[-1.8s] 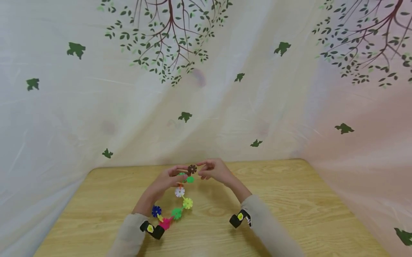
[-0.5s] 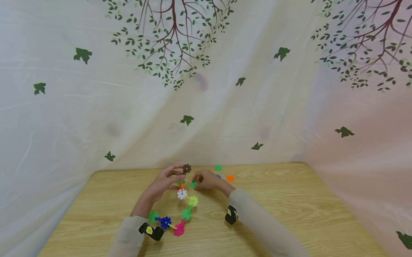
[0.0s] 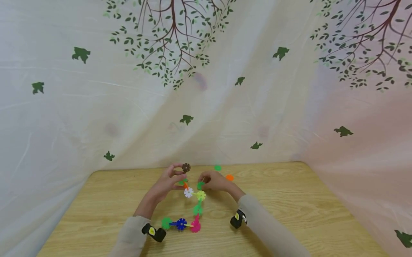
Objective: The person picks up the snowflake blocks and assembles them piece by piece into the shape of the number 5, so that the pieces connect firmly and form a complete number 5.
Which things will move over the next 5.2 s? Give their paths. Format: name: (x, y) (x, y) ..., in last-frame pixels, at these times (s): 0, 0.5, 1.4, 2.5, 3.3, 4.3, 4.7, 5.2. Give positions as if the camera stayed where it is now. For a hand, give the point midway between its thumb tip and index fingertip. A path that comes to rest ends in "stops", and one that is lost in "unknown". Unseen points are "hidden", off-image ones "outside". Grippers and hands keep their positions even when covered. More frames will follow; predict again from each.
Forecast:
multicolored snowflake block chain: (189, 193) (192, 192) (194, 193) (198, 199) (199, 200) (199, 199) (198, 199) (193, 200)
green snowflake block: (201, 186) (200, 172) (198, 168) (195, 173) stops
right hand: (200, 185) (201, 171) (199, 169) (197, 173) stops

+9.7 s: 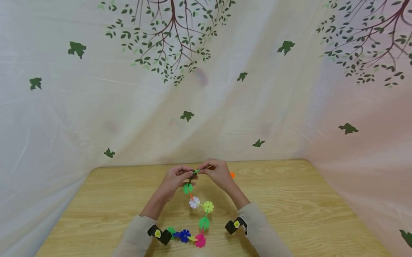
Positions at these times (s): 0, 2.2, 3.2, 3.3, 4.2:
orange snowflake block: (232, 175) (231, 175) (210, 167) (207, 167) (200, 164)
right hand: (198, 170) (232, 175) (211, 165) (208, 165) (201, 160)

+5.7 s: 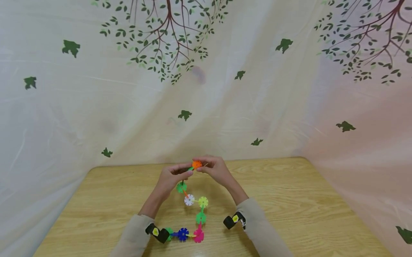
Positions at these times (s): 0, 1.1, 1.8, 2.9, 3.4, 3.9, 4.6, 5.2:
blue snowflake block: (216, 174) (216, 174) (216, 174) (216, 174) (216, 174) (216, 174) (217, 177) (208, 169)
right hand: (195, 164) (197, 161) (196, 164) (211, 165) (218, 171) (216, 173) (217, 177) (207, 168)

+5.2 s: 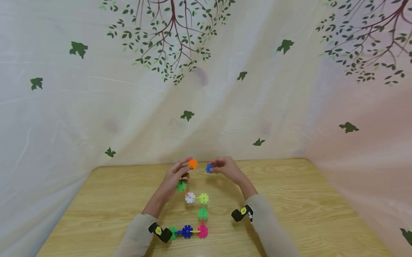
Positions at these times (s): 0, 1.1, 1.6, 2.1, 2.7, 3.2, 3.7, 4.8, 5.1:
multicolored snowflake block chain: (190, 198) (190, 199) (189, 200) (188, 201) (189, 204) stops
blue snowflake block: (210, 168) (200, 164) (198, 165) (197, 166) (198, 168) (197, 170) stops
left hand: (191, 162) (192, 164) (192, 164) (192, 165) (192, 167) stops
right hand: (209, 168) (200, 164) (199, 165) (198, 166) (198, 168) (198, 170) stops

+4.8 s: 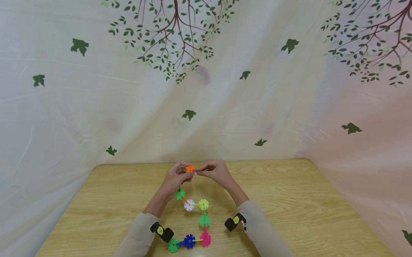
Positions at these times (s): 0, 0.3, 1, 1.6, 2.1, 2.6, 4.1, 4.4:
green snowflake block: hidden hidden hidden (220, 164) (221, 164) (221, 165) (209, 169) (205, 168)
right hand: (197, 171) (198, 172) (209, 162) (221, 164) (221, 165) (221, 165) (208, 167) (205, 166)

